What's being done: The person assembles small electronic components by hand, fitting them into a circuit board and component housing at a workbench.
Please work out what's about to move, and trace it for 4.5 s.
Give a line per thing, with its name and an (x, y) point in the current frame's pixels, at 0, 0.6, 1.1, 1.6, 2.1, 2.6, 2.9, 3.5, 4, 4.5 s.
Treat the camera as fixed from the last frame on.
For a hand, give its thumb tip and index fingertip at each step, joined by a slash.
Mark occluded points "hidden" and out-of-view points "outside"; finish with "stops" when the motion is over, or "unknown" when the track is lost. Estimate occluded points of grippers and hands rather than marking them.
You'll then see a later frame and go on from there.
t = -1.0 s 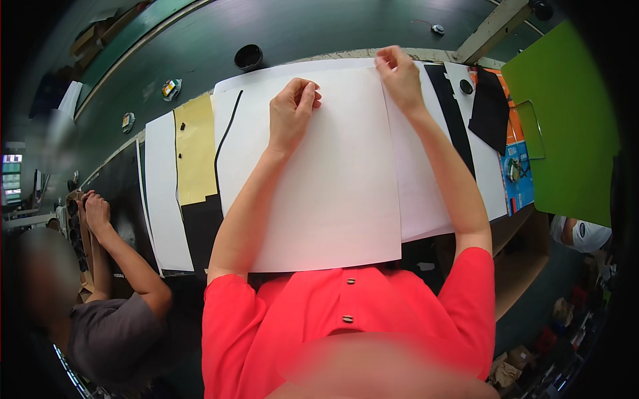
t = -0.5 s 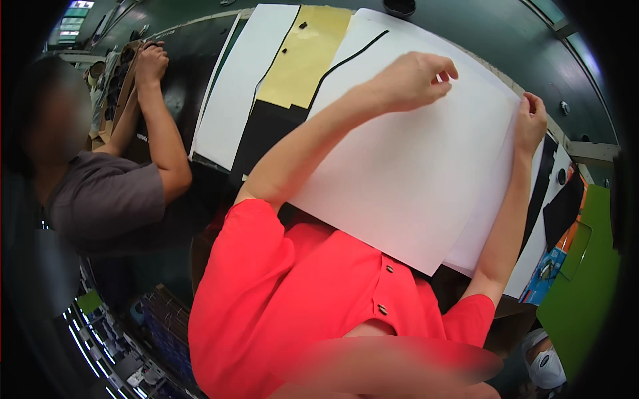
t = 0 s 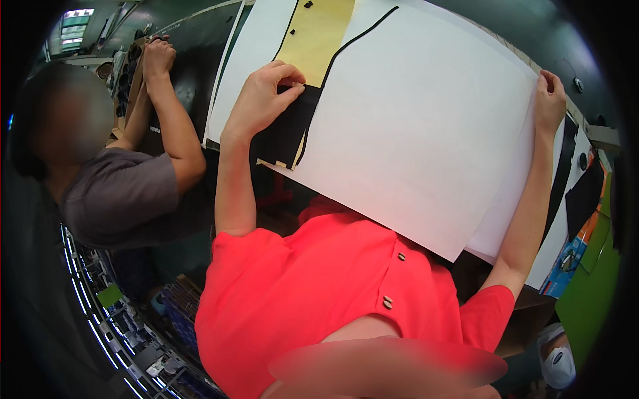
small black adhesive foam pad: hidden hidden (304, 65) (526, 45) hidden hidden hidden hidden hidden hidden
left hand: (300, 87)/(300, 83) (301, 84)/(298, 82) (303, 68)/(300, 66) (520, 38)/(517, 36) (553, 48)/(549, 45) (548, 47)/(544, 47) (547, 50)/(541, 46) (532, 21)/(528, 16) (511, 60)/(500, 59) (435, 79)/(437, 79)
right hand: (544, 76)/(543, 71) (544, 76)/(544, 72) (548, 77)/(548, 71) (475, 95)/(476, 84) (472, 85)/(474, 78) (469, 82)/(472, 75) (466, 85)/(473, 78) (467, 86)/(466, 80) (503, 87)/(492, 79) (494, 88)/(485, 92)

